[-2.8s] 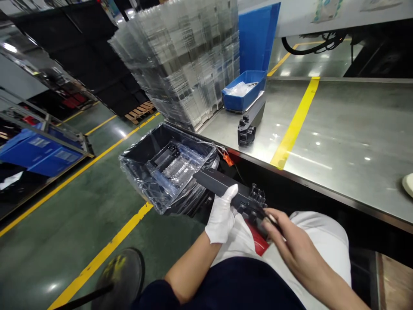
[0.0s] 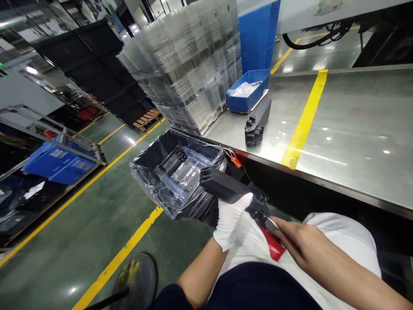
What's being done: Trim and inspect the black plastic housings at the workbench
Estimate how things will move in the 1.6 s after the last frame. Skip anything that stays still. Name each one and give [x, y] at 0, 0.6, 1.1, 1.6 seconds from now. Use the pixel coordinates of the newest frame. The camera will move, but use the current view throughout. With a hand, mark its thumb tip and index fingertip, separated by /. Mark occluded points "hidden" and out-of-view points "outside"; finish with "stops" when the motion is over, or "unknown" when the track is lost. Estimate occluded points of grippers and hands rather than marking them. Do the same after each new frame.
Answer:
thin metal trimming blade: [272, 223] [271, 226] [278, 227] [278, 230]
right hand: [281, 230]/[267, 233] [294, 244]/[268, 230] [288, 236]/[275, 237] [294, 243]/[274, 233]

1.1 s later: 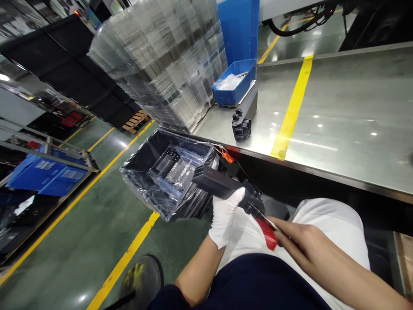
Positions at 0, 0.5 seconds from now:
right hand: [277, 228]/[265, 230] [283, 234]/[265, 226]

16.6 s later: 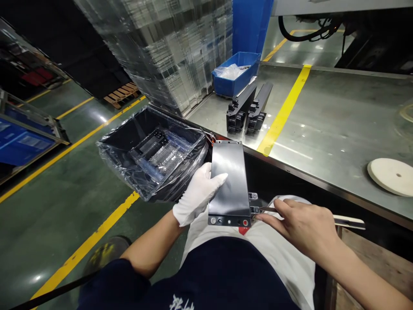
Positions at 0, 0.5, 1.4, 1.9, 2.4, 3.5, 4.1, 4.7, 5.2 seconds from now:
black plastic housing: [230, 183] [231, 184] [235, 184] [232, 171] [203, 171] [215, 165] [214, 166] [216, 166] [213, 169]
thin metal trimming blade: [307, 216] [305, 217] [306, 217] [256, 210] [248, 200] hidden [244, 203] stops
left hand: [228, 173]/[223, 172] [230, 174]/[223, 174] [235, 174]/[231, 171] [232, 172]/[227, 162] [215, 169]/[205, 161] [236, 176]/[224, 164] [235, 178]/[223, 164] [237, 178]/[224, 162] [237, 178]/[224, 166]
right hand: [259, 214]/[281, 213] [260, 213]/[282, 216] [265, 215]/[286, 218] [255, 205]/[250, 200] [255, 211]/[246, 199] unknown

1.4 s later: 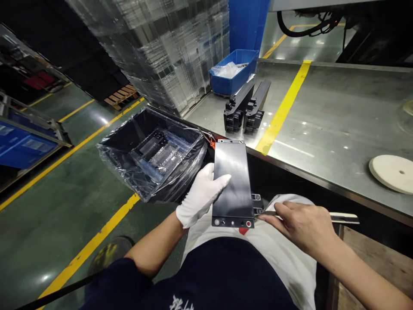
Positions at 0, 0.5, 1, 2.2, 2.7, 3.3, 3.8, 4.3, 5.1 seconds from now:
black plastic housing: [232, 184] [229, 171] [200, 171] [213, 165] [212, 166] [214, 166] [211, 169] [207, 170] [213, 167]
thin metal trimming blade: [305, 216] [253, 210] [246, 200] hidden [243, 203] [239, 201] [241, 203] stops
left hand: [232, 174]/[228, 171] [229, 172]/[225, 162] [212, 169]/[202, 160] [233, 176]/[222, 163] [232, 177]/[220, 164] [234, 177]/[222, 162] [234, 177]/[222, 166] [220, 169]/[210, 159] [231, 174]/[216, 156]
right hand: [263, 215]/[285, 218] [252, 205]/[248, 200] [253, 210]/[244, 198] unknown

